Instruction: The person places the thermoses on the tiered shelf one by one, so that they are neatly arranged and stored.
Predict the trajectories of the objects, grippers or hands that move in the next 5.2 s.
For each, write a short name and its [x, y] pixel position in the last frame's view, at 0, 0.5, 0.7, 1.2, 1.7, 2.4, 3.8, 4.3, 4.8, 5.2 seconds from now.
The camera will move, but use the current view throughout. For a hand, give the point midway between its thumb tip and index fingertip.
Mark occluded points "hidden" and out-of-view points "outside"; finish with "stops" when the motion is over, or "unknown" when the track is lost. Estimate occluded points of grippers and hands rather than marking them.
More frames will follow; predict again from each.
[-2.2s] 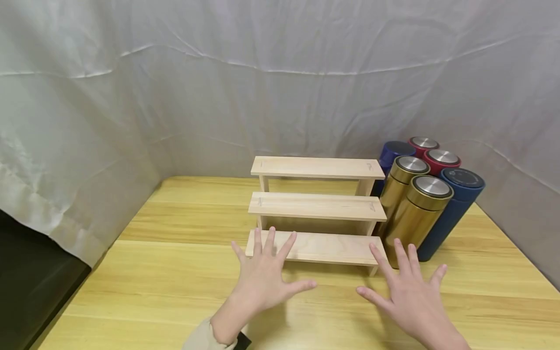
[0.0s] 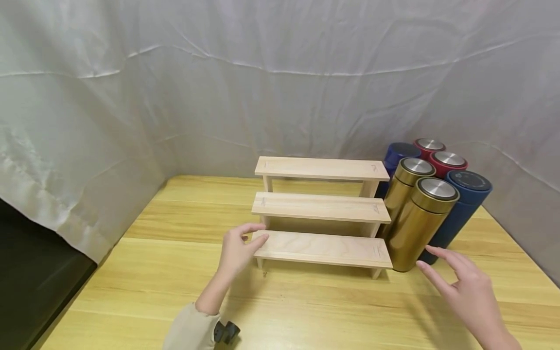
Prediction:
matte navy blue thermos: [455, 216] [455, 216] [455, 216] [455, 216] [455, 216] [455, 216] [453, 217] [456, 220] [460, 226] [463, 229]
left hand: [268, 231] [263, 230] [263, 233] [264, 237] [263, 240] stops
right hand: [423, 256] [434, 253] [435, 253] [448, 246] [460, 239] [472, 209] [473, 190] [476, 193] [485, 196] [492, 196]

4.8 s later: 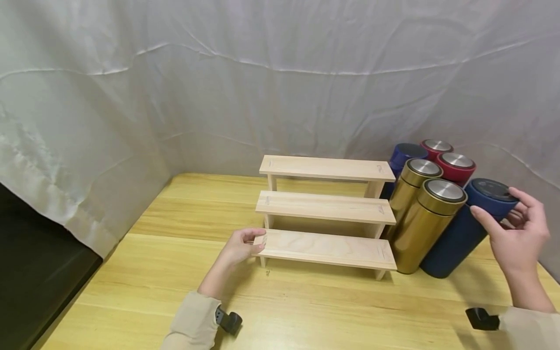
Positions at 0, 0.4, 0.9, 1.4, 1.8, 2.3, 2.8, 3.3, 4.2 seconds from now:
matte navy blue thermos: [467, 228] [470, 232] [470, 233] [470, 234] [470, 235] [475, 234] [483, 236] [480, 235] [442, 228]
right hand: [494, 199] [501, 199] [502, 201] [503, 204] [502, 203] [508, 204] [522, 203] [519, 198] [478, 188]

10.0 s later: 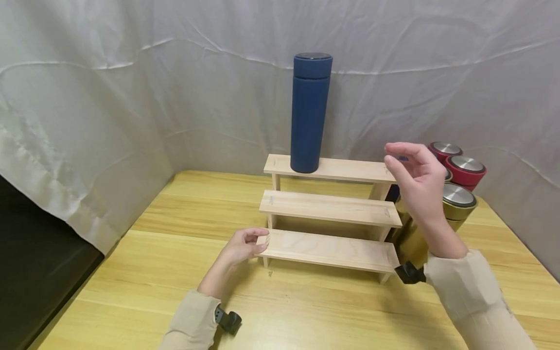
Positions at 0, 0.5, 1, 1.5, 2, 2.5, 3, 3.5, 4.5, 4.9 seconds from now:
gold thermos: [457, 209] [457, 209] [457, 209] [457, 209] [457, 209] [457, 209] [457, 209] [434, 230] [448, 213] [456, 203]
right hand: [389, 153] [410, 174] [440, 191] [463, 193] [458, 197] [456, 202] [449, 215] [443, 217] [464, 199] [472, 189]

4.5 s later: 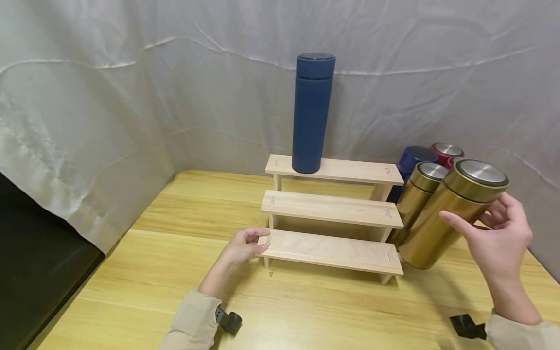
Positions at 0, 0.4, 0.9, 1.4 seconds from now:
gold thermos: [452, 214] [459, 203] [467, 193] [449, 177]
right hand: [466, 201] [475, 190] [475, 176] [458, 159]

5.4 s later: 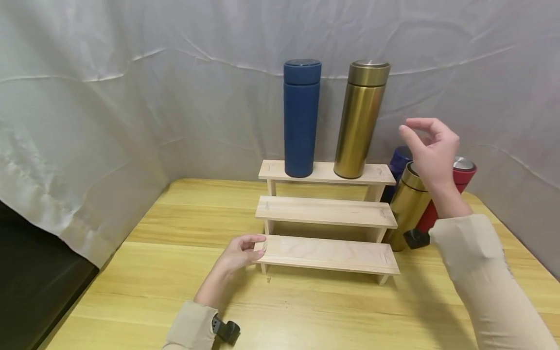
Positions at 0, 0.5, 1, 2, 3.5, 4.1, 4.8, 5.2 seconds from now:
red thermos: [461, 179] [461, 179] [461, 179] [441, 200] [452, 210] [464, 217] [450, 211] [422, 200]
right hand: [404, 125] [430, 138] [467, 152] [459, 168] [477, 178] [496, 181] [483, 172] [452, 158]

